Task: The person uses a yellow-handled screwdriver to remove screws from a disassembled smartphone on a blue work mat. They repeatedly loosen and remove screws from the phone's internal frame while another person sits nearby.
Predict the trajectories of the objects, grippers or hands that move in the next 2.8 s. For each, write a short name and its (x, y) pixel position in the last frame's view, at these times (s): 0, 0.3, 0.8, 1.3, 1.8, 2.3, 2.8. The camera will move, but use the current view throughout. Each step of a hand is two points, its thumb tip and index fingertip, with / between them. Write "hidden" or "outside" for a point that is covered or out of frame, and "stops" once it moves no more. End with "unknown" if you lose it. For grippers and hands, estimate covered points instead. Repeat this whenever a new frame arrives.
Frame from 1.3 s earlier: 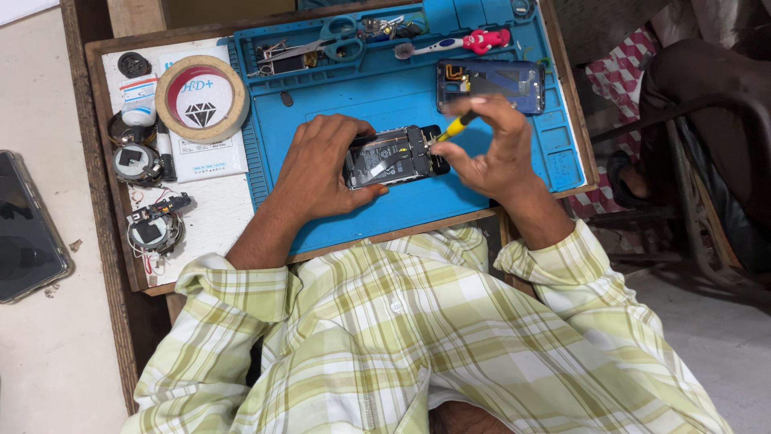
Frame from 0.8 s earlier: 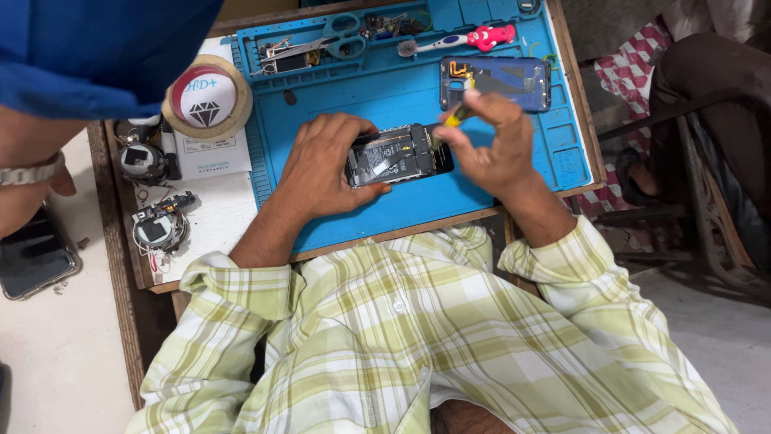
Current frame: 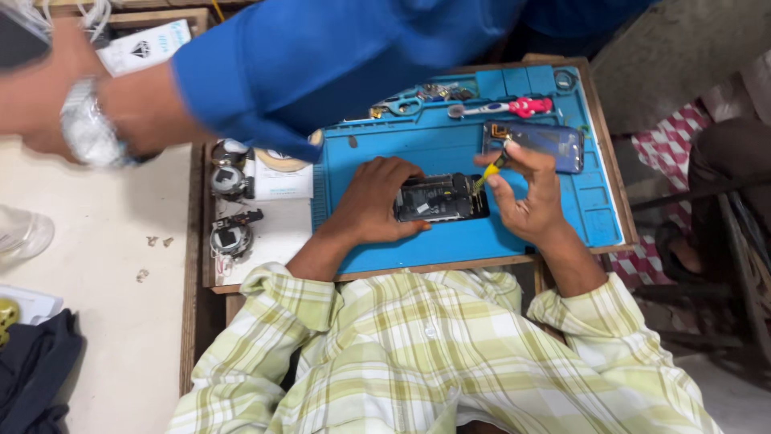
right hand: (487, 178)/(513, 148) (485, 182)/(509, 154) (479, 186)/(510, 156) (475, 180)/(506, 147) (472, 185)/(496, 153) (469, 191)/(499, 155) (472, 183)/(507, 150)

